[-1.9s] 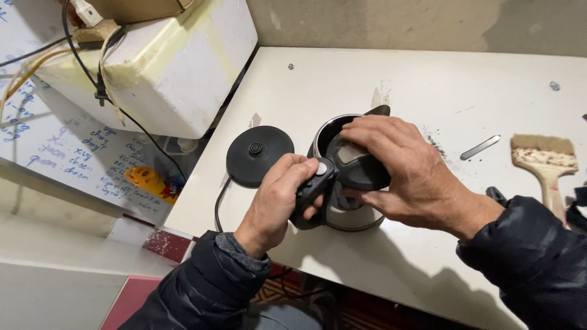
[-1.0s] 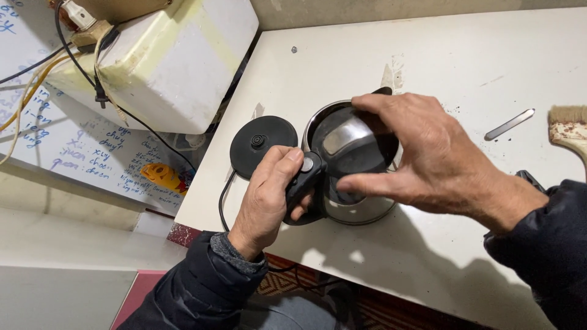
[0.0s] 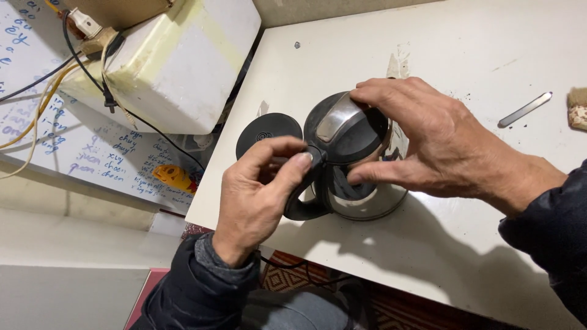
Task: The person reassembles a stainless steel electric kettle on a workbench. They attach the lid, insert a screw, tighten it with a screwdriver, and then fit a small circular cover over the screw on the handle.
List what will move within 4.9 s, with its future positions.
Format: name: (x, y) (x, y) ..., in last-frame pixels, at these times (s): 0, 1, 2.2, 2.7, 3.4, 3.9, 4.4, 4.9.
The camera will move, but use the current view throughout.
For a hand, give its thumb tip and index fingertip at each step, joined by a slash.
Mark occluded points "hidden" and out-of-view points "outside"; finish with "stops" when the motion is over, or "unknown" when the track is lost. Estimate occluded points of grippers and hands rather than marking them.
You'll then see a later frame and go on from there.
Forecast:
stainless steel electric kettle: (352, 165) (361, 151) (340, 150) (327, 149) (310, 150) (309, 153) (300, 155) (300, 157)
black and chrome kettle lid: (345, 126) (368, 73) (335, 106) (323, 108) (307, 111) (307, 113) (295, 115) (293, 113)
small round silver cover: (307, 158) (331, 86) (309, 144) (303, 143) (299, 145) (287, 147) (282, 150) hidden
left hand: (308, 161)/(307, 144) (342, 122)/(335, 108) (293, 151)/(307, 147) (293, 148)/(299, 149) (284, 141)/(295, 150) (271, 136)/(294, 149) (270, 139)/(290, 157) (271, 142)/(293, 159)
right hand: (355, 183)/(354, 95) (388, 105)/(383, 45) (312, 141)/(343, 73) (301, 143)/(330, 73) (284, 129)/(308, 82) (294, 148)/(282, 130) (287, 157)/(285, 147) (289, 157)/(286, 147)

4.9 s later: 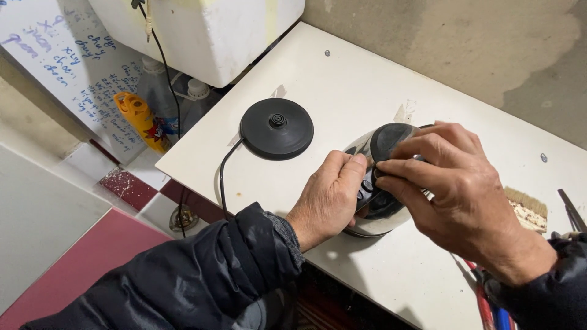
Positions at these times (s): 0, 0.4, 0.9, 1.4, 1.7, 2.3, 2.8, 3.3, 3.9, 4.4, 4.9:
stainless steel electric kettle: (378, 182) (375, 183) (373, 186) (374, 181) (372, 182) (369, 189) (385, 180) (400, 189) (396, 181) (418, 194) (418, 197)
black and chrome kettle lid: (393, 140) (389, 140) (388, 143) (391, 145) (391, 146) (393, 151) (401, 154) (412, 161) (406, 152) (430, 164) (425, 167)
small round silver cover: hidden hidden hidden (370, 173) (370, 174) (368, 176) (373, 169) (379, 175) (376, 167) (386, 174) (396, 182)
black and white cloth: hidden hidden hidden hidden outside outside outside outside (575, 303) outside outside
left hand: (360, 156)/(360, 178) (355, 157)/(353, 180) (353, 159)/(353, 181) (351, 159)/(353, 172) (352, 159)/(352, 176) (356, 158)/(353, 179) (368, 173)/(372, 156) (377, 177)/(375, 170) (368, 171)/(368, 163) (393, 180)/(394, 172) (391, 182)/(378, 179)
right hand: (378, 178)/(382, 169) (376, 173)/(389, 179) (375, 174)/(392, 183) (368, 175)/(385, 178) (372, 171)/(380, 180) (370, 171)/(381, 185) (392, 196)/(426, 139) (490, 197)/(496, 166) (577, 259)/(586, 260) (471, 254)/(513, 210) (400, 227)/(452, 154)

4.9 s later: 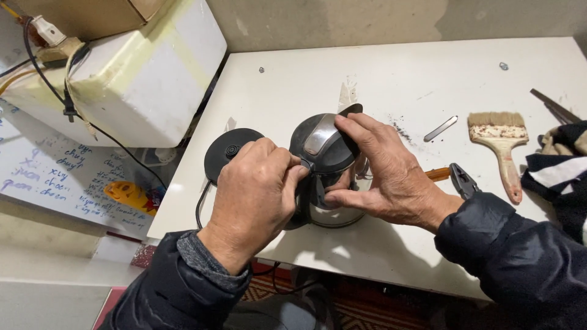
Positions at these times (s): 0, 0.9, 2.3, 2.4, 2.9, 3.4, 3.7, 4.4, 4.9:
stainless steel electric kettle: (328, 169) (329, 170) (321, 169) (320, 170) (319, 170) (302, 162) (296, 157) (296, 149) (299, 141)
black and chrome kettle lid: (324, 141) (324, 144) (319, 144) (318, 144) (318, 141) (299, 130) (296, 128) (302, 118) (309, 107)
small round silver cover: (304, 165) hidden hidden hidden (292, 172) (295, 163) (304, 158) (324, 144) (337, 132)
left hand: (299, 167)/(288, 169) (302, 174)/(306, 164) (298, 160)/(281, 180) (297, 159)/(280, 180) (270, 170)/(303, 184) (276, 172)/(308, 177) (286, 182)/(308, 178) (307, 178)/(320, 181) (314, 175)/(321, 178)
right hand: (330, 199)/(338, 121) (331, 199)/(337, 121) (326, 202)/(332, 123) (325, 201)/(331, 122) (330, 195)/(327, 117) (327, 178)/(327, 116) (318, 153)/(310, 173) (326, 140)/(332, 167) (339, 127)/(328, 141)

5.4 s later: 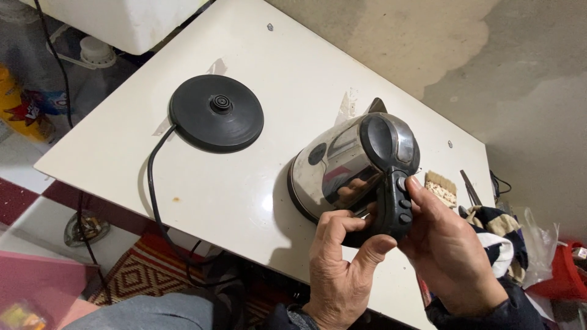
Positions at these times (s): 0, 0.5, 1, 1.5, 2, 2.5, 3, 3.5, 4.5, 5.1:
stainless steel electric kettle: (354, 172) (348, 174) (344, 174) (344, 175) (344, 176) (342, 175) (344, 177) (346, 176) (347, 178) (345, 181)
black and chrome kettle lid: (390, 143) (383, 144) (380, 144) (380, 144) (380, 145) (378, 144) (381, 147) stops
left hand: (388, 240)/(364, 226) (386, 244)/(364, 230) (383, 246)/(360, 234) (384, 245)/(363, 232) (383, 245)/(358, 233) (381, 244)/(357, 233) (385, 247)/(362, 236) (387, 246)/(363, 234) (392, 246)/(369, 236) (388, 247)/(369, 237)
right hand: (413, 182)/(384, 184) (395, 179)/(373, 178) (406, 179)/(387, 186) (408, 185)/(386, 186) (406, 184)/(394, 195) (403, 183)/(390, 192) (402, 181)/(387, 183) (405, 183)/(394, 198) (413, 193)/(416, 198) (417, 194)/(413, 195)

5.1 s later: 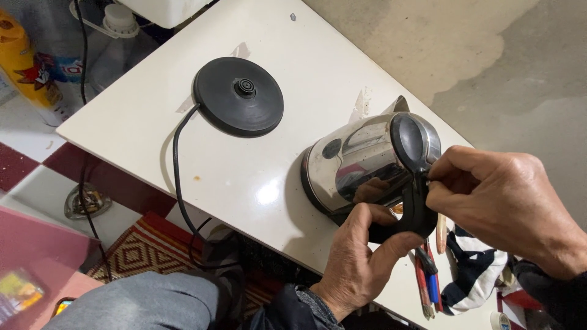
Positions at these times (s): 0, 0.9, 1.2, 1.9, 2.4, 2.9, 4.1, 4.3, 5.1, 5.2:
stainless steel electric kettle: (371, 171) (367, 169) (369, 169) (371, 168) (373, 169) (371, 169) (372, 167) (373, 167) (395, 163) (398, 162)
small round silver cover: (428, 183) (423, 180) (425, 181) (422, 181) (424, 182) (424, 181) (424, 178) (440, 180) (448, 188) (447, 187)
right hand: (440, 189)/(437, 190) (432, 185)/(429, 179) (434, 188)/(429, 180) (430, 190)/(424, 176) (431, 191)/(423, 175) (430, 189)/(426, 176) (431, 189)/(424, 185) (446, 188)/(433, 179) (457, 191)/(440, 183) (457, 191)/(439, 183)

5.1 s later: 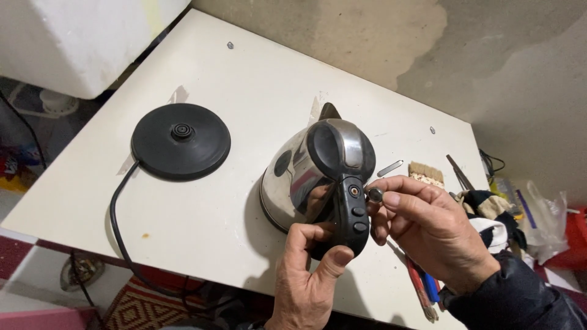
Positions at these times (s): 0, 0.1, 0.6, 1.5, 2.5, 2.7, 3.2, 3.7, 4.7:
stainless steel electric kettle: (317, 182) (322, 179) (329, 175) (333, 178) (339, 177) (337, 178) (341, 179) (338, 183) (345, 182)
black and chrome kettle lid: (341, 149) (343, 148) (344, 149) (349, 151) (350, 152) (349, 152) (354, 152) (355, 155) (359, 155)
small round silver cover: (375, 194) (376, 193) (373, 191) (366, 192) (372, 186) (378, 188) (368, 190) (362, 197) (363, 195)
left hand: (344, 251)/(330, 238) (345, 249)/(331, 237) (347, 241)/(332, 234) (354, 245)/(337, 236) (348, 240)/(336, 237) (347, 237)/(337, 236) (354, 240)/(343, 235) (354, 246)/(343, 238) (357, 184)/(336, 219)
right hand: (384, 196)/(368, 191) (385, 195)/(369, 190) (386, 194)/(368, 187) (373, 200)/(365, 187) (378, 196)/(370, 182) (383, 195)/(376, 181) (377, 198)/(359, 187) (371, 204)/(355, 192) (373, 194)/(373, 211)

